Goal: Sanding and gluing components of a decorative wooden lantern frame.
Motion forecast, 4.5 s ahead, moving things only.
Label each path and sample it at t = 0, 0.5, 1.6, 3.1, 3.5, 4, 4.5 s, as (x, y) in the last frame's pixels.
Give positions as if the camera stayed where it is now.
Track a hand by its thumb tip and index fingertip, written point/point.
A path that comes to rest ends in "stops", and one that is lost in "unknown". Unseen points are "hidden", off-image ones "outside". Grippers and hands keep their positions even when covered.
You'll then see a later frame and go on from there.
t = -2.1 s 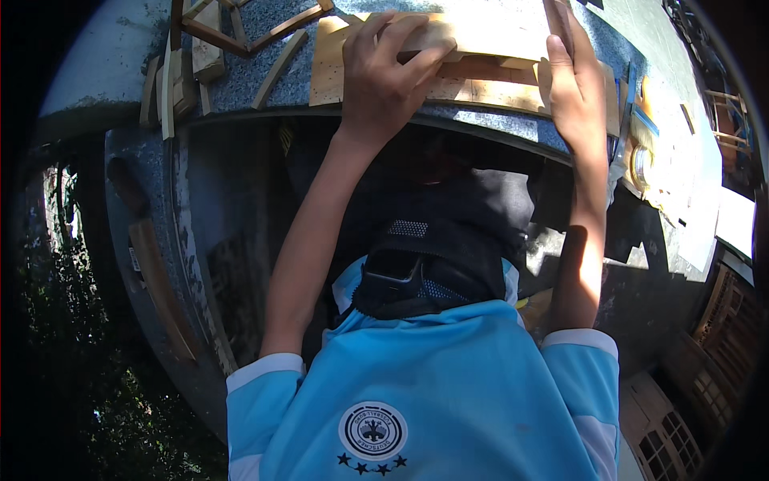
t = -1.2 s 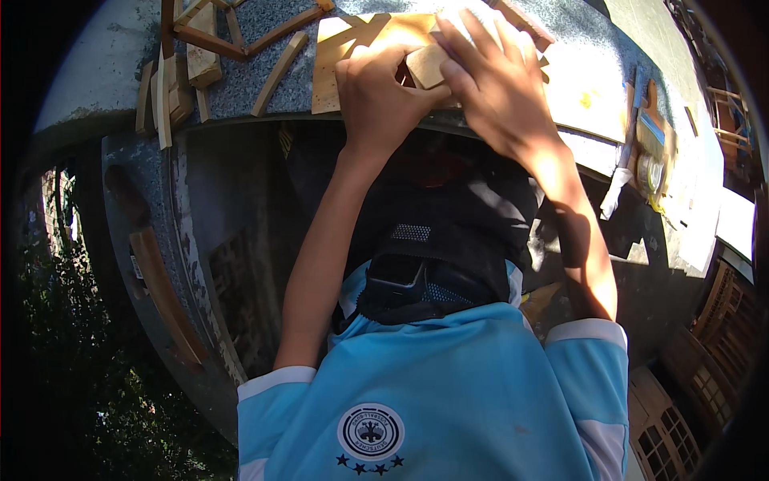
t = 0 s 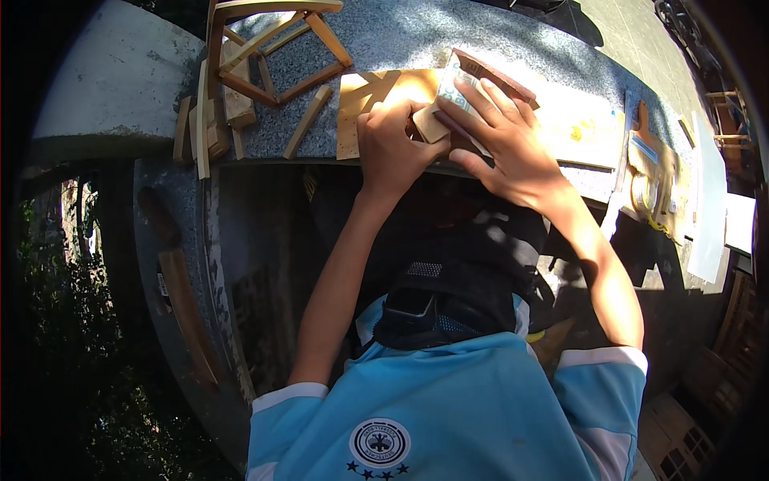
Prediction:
rectangular wooden block: (433, 120) (465, 97) (476, 72) (458, 92) (476, 84) stops
sanding block with sandpaper: (478, 88) (519, 58) (518, 39) (501, 74) (520, 50) (524, 63) (529, 56)
left hand: (444, 130)/(423, 114) (447, 139)/(431, 103) (460, 116)/(442, 80) (452, 125)/(440, 87) (450, 128)/(440, 83) (444, 121)/(436, 86) (448, 129)/(440, 81)
right hand: (462, 121)/(464, 78) (509, 99)/(498, 67) (464, 54)/(471, 27) (502, 64)/(502, 29) (490, 57)/(503, 26) (482, 75)/(484, 40) (495, 65)/(496, 34)

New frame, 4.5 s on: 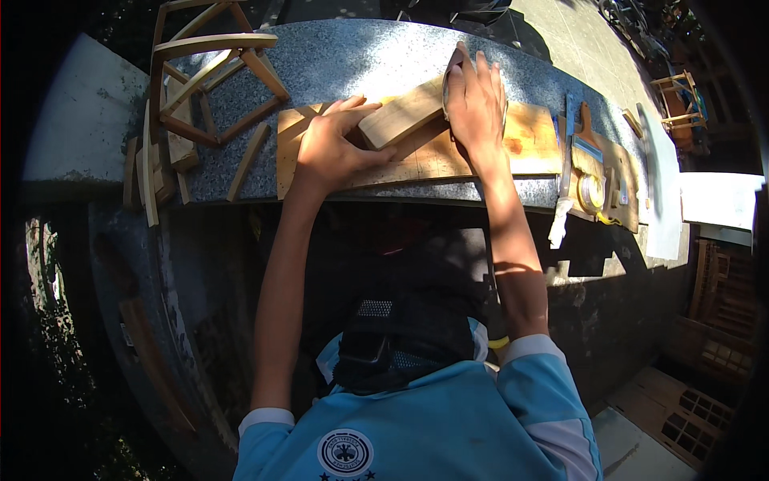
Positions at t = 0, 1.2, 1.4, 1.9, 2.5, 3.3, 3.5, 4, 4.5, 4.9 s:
rectangular wooden block: (413, 108) (380, 129) (413, 111) (393, 124) (417, 116) (396, 127) (409, 121) (439, 104) (404, 123) (401, 124)
sanding block with sandpaper: (463, 78) (416, 124) (447, 79) (454, 122) (527, 137) stops
orange-handled paintbrush: (588, 142) (588, 142) (588, 142) (588, 142) (587, 133) (429, 77) (426, 84) (436, 132) (464, 140) (502, 124)
right hand: (431, 88)/(432, 56) (448, 78)/(456, 42) (427, 87)/(427, 46) (423, 126)/(421, 90) (576, 135)/(587, 136) (416, 85)/(411, 67) (433, 87)/(424, 67) (393, 148)/(383, 116) (441, 124)/(436, 107) (476, 118)/(471, 99)

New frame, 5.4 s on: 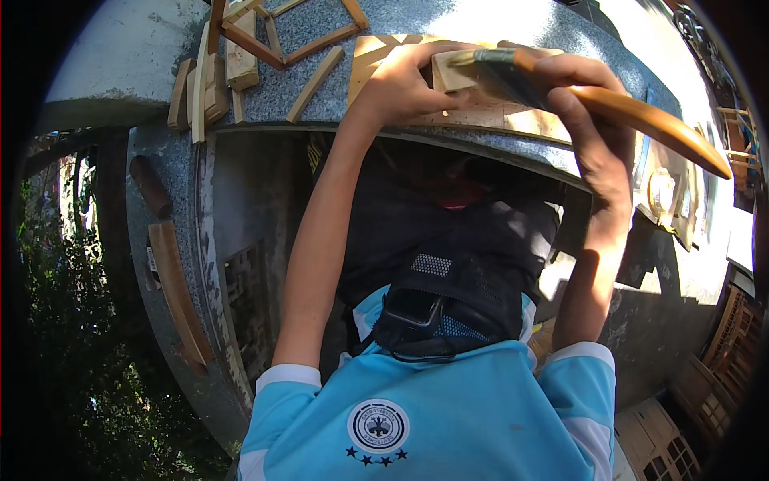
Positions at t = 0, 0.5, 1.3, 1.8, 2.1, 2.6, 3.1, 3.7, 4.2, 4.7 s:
rectangular wooden block: (463, 70) (458, 62) (445, 54) (469, 54) (473, 56) stops
orange-handled paintbrush: (565, 91) (547, 81) (589, 104) (534, 112) (543, 124) (545, 136) (560, 112) (563, 116) (581, 115) (605, 132)
left hand: (465, 100)/(469, 55) (460, 100)/(470, 56) (420, 24)/(430, 55) (437, 23)/(445, 67) (444, 28)/(451, 55) (449, 35)/(450, 51) stops
right hand: (531, 85)/(524, 61) (520, 83)/(507, 58) (543, 85)/(555, 58) (516, 86)/(521, 79) (525, 90)/(530, 81) (531, 99)/(535, 95) (562, 96)/(565, 91) (584, 95)/(583, 96) (593, 97)/(591, 99) (593, 102)/(598, 114)

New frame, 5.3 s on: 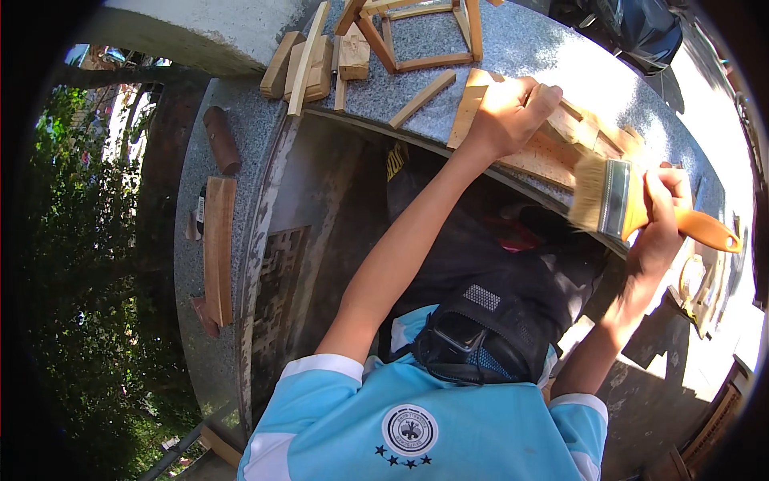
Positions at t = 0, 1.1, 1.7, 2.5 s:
rectangular wooden block: (571, 120) (555, 153) (554, 155) (573, 159)
orange-handled paintbrush: (643, 207) (643, 192) (644, 188) (568, 110)
left hand: (559, 96)/(543, 113) (555, 112)/(545, 111) (552, 103)/(541, 106) (203, 200)/(198, 178)
right hand: (657, 175)/(652, 176) (662, 166)/(652, 172) (658, 153)/(649, 156) (571, 100)/(582, 98)

